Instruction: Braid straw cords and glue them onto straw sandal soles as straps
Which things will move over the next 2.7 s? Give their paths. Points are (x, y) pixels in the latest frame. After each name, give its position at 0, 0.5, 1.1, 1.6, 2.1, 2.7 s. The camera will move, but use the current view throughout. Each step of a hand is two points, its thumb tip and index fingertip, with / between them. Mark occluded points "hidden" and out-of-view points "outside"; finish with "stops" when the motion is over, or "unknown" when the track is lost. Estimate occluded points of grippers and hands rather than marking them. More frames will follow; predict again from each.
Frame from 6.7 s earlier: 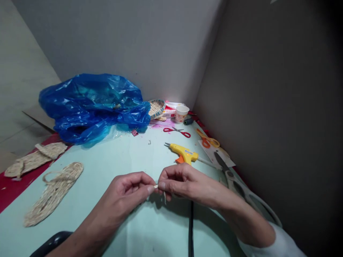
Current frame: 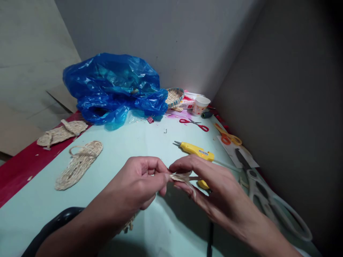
left hand: (175, 175)/(168, 186) (174, 177)/(168, 186) (175, 177)/(176, 186) stops
right hand: (179, 187)/(174, 176) (179, 185)/(175, 183) (179, 171)/(179, 174) (196, 162)/(191, 141) (178, 176)/(180, 186) (195, 161)/(184, 169)

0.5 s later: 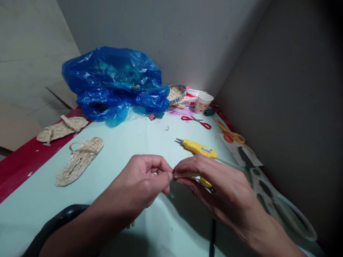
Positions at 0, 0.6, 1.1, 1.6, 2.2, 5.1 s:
left hand: (177, 175)/(171, 183) (178, 174)/(179, 184) (177, 172)/(179, 181) (174, 174)/(180, 184) (173, 171)/(177, 183) (164, 169)/(165, 178)
right hand: (183, 183)/(178, 181) (182, 168)/(183, 172) (202, 160)/(196, 137) (182, 174)/(183, 184) (200, 158)/(188, 166) unknown

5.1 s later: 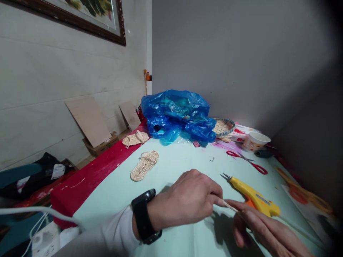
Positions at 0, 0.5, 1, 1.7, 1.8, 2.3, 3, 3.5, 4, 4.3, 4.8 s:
braided straw cord: (227, 205) (228, 204) (228, 207) (231, 210) (245, 218) (243, 213) (242, 215) (240, 213) (240, 213) (243, 217) (238, 218)
left hand: (220, 200)/(220, 209) (220, 194)/(216, 209) (224, 202)/(216, 213) (242, 220)/(243, 213) (248, 219)/(253, 228) (243, 211)/(241, 224) (241, 211)/(235, 225) (235, 210)/(233, 224) (236, 210)/(232, 225) (238, 211)/(229, 223) (235, 221)/(233, 233)

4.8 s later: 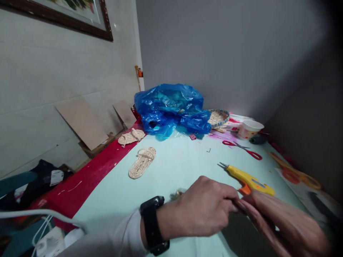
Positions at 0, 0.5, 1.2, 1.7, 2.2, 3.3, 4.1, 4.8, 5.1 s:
braided straw cord: (236, 204) (231, 202) (226, 199) (190, 208) (161, 175) (212, 176) (200, 180) (196, 180) (191, 184)
woven straw sandal sole with one strap: (142, 163) (142, 163) (142, 163) (142, 163) (142, 163) (161, 175) (177, 178) stops
left hand: (233, 207)/(231, 219) (214, 197)/(217, 214) (187, 189)/(193, 201) (164, 205)/(167, 213) (137, 182)/(146, 171) (148, 167)/(158, 164) (178, 174)/(180, 165) (172, 163)/(176, 164) (171, 165)/(175, 166)
right hand: (248, 208)/(254, 227) (258, 204)/(256, 216) (271, 202)/(271, 222) (228, 200)/(233, 228) (183, 156)/(189, 176) (247, 180)/(250, 201) (219, 184)/(222, 209) (215, 193)/(215, 208) (209, 198)/(207, 206)

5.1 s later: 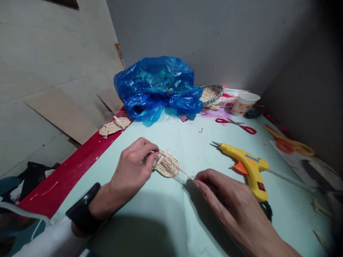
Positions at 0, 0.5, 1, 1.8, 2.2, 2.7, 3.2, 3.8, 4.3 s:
braided straw cord: (178, 168) (175, 171) (172, 167) (164, 172) (165, 173) (162, 171) (160, 174) stops
woven straw sandal sole with one strap: (165, 163) (165, 163) (164, 164) (162, 167) (162, 169) (160, 165) (159, 166) (159, 165) (157, 162)
left hand: (156, 151)/(161, 152) (165, 159)/(163, 151) (163, 156)/(166, 148) (159, 160)/(166, 149) (159, 163)/(168, 153) (158, 161)/(165, 155) (157, 158)/(162, 154) (153, 158)/(161, 149) (128, 173)/(130, 165)
right hand: (198, 181)/(196, 189) (191, 183)/(192, 193) (189, 179)/(191, 188) (185, 190)/(174, 193) (178, 193)/(173, 193) (179, 183)/(171, 187) (173, 182)/(172, 186) stops

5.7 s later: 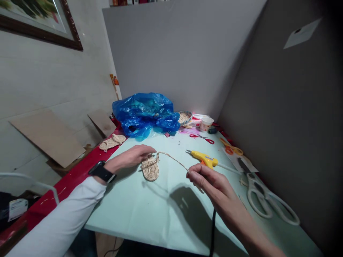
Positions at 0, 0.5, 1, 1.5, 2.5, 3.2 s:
braided straw cord: (175, 160) (175, 146) (170, 146) (169, 147) (161, 134) (148, 141)
woven straw sandal sole with one strap: (150, 167) (149, 176) (154, 179) stops
left hand: (150, 155)/(156, 153) (148, 174)/(141, 177) (160, 148)/(160, 149) (162, 146)/(163, 146) (167, 148)/(166, 149) (166, 149)/(166, 150)
right hand: (191, 171)/(191, 182) (187, 152)/(184, 162) (182, 151)/(184, 158) (179, 150)/(182, 155) (165, 157)/(169, 148) (171, 154)/(170, 155)

